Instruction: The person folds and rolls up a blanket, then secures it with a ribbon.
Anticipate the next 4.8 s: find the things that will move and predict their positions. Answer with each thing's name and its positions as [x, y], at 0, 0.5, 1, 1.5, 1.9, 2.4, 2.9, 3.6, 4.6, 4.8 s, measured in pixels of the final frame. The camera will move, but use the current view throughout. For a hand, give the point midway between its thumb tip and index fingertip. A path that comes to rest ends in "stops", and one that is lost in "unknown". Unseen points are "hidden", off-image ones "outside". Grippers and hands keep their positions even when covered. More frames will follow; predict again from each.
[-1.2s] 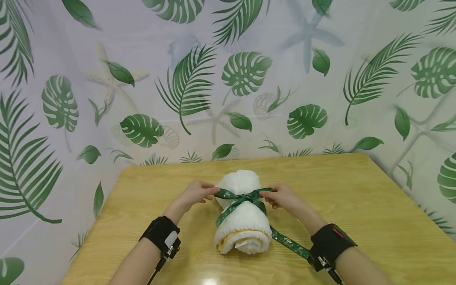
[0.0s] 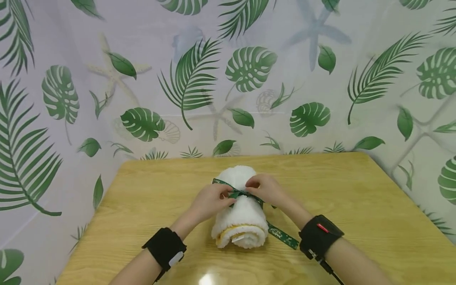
left hand: [241, 191] [235, 195] [224, 207] [221, 210] [220, 178] [222, 180] [213, 188] [225, 193] [212, 208] [217, 185]
right hand: [252, 183] [248, 189] [246, 188] [246, 187] [265, 186] [269, 188] [269, 190] [265, 178] [244, 185] [257, 177]

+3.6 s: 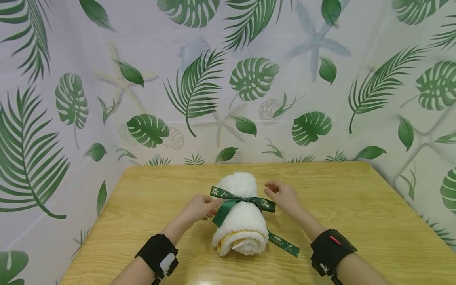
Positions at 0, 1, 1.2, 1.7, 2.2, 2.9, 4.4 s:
left hand: [227, 199] [215, 214] [220, 191] [221, 192] [214, 200] [226, 209] unknown
right hand: [267, 185] [246, 191] [260, 184] [266, 197] [272, 199] [268, 205] unknown

